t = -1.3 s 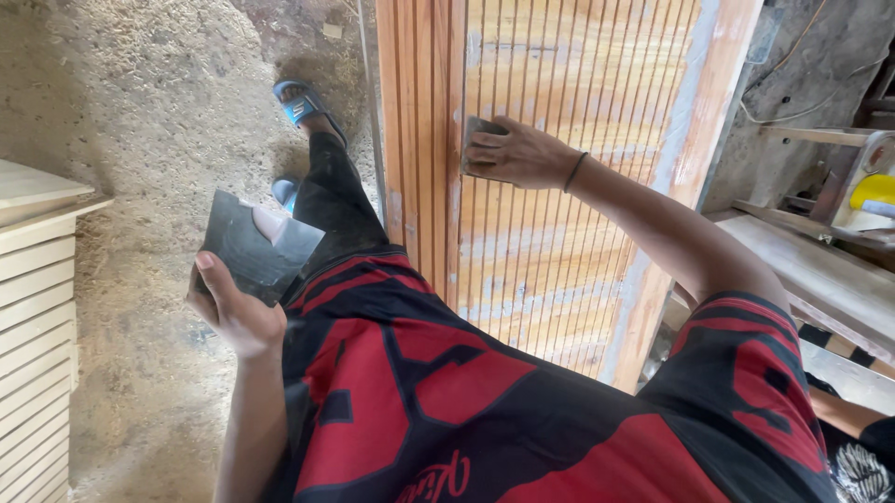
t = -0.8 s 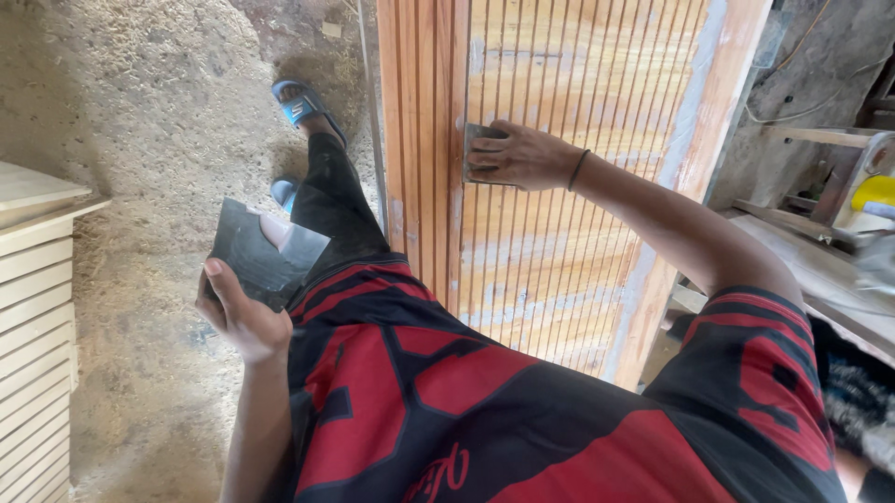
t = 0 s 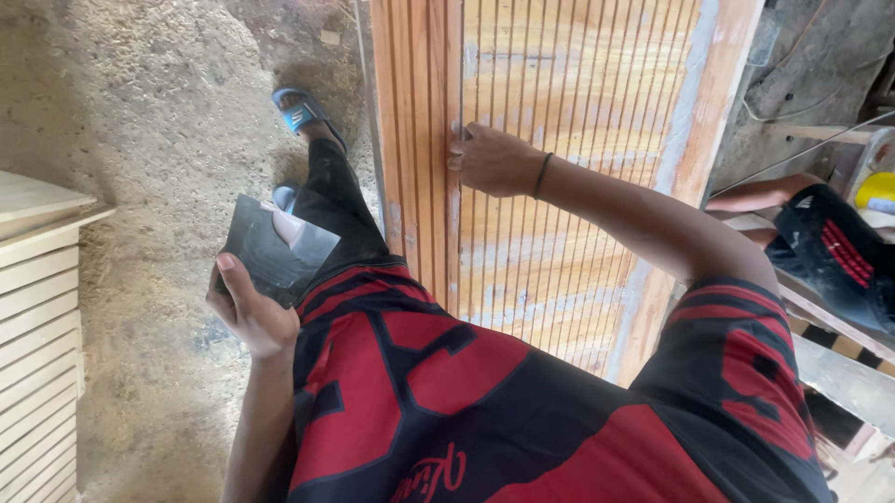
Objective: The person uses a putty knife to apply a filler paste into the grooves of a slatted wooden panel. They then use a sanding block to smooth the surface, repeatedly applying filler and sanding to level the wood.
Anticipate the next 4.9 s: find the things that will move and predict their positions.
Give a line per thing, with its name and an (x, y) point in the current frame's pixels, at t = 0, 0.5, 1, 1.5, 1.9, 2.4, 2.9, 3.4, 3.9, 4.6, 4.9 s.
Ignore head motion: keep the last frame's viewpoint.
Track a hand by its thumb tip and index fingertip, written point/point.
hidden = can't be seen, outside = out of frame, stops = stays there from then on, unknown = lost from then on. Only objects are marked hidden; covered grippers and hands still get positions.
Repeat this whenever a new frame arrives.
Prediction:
wide metal putty blade with pink filler: (277, 251) (281, 244) (279, 237) (280, 239) (279, 237) (286, 223) (293, 230) (329, 196) (431, 203) (363, 267) (384, 250)
small metal putty scraper: (461, 148) (479, 133) (483, 128) (484, 96) (486, 85) (485, 85) (480, 83) (511, 108) (484, 252) (439, 274) (440, 267)
left hand: (255, 275)/(221, 259) (262, 268)/(229, 251) (259, 261)/(225, 243) (261, 264)/(231, 244) (255, 260)/(230, 236) (261, 247)/(235, 224) (252, 240)/(253, 237) (319, 223)/(278, 187) (366, 192)/(390, 178) (315, 275)/(346, 280) (344, 243)/(361, 273)
right hand: (471, 181)/(484, 174) (501, 162)/(463, 161) (507, 157)/(470, 156) (505, 126)/(470, 123) (519, 118)/(472, 115) (518, 116)/(472, 114) (500, 107)/(471, 109) (512, 100)/(481, 101) (500, 267)/(478, 256) (445, 315)/(411, 295) (445, 305)/(412, 289)

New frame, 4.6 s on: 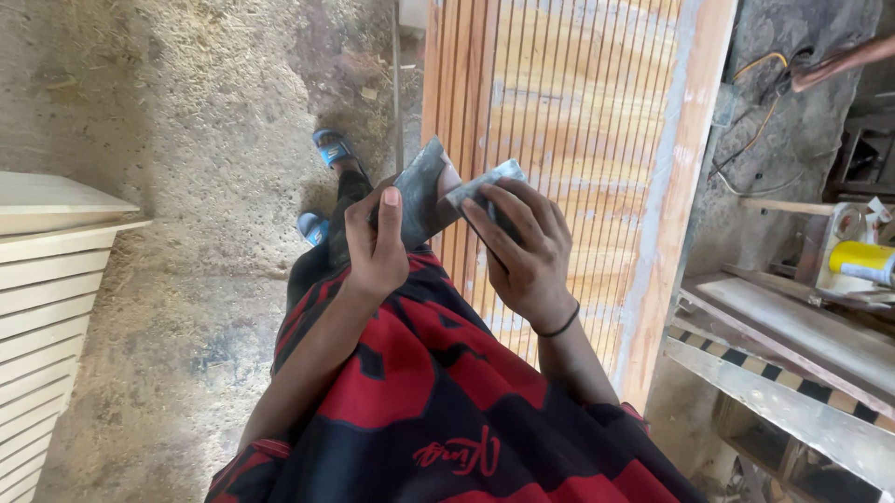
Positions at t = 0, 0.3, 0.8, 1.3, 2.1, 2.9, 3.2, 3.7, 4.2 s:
wide metal putty blade with pink filler: (424, 193) (438, 189) (362, 183) (321, 238) (327, 237) (341, 235) (335, 231) (435, 224) (369, 207)
small metal putty scraper: (485, 191) (481, 204) (511, 181) (497, 187) (494, 189) (486, 181) (500, 175) (481, 227) (506, 178)
left hand: (390, 190)/(407, 209) (410, 176)/(416, 211) (314, 181)/(326, 220) (297, 255)/(275, 235) (303, 254)/(287, 232) (316, 249)/(302, 226) (306, 249)/(291, 227) (391, 207)/(397, 208) (366, 227)/(332, 189)
right hand: (485, 232)/(465, 202) (481, 240)/(458, 218) (511, 201)/(497, 193) (513, 214)/(486, 208) (508, 213)/(484, 212) (495, 213)/(489, 206) (509, 198)/(523, 200) (498, 254)/(487, 228) (504, 185)/(496, 177)

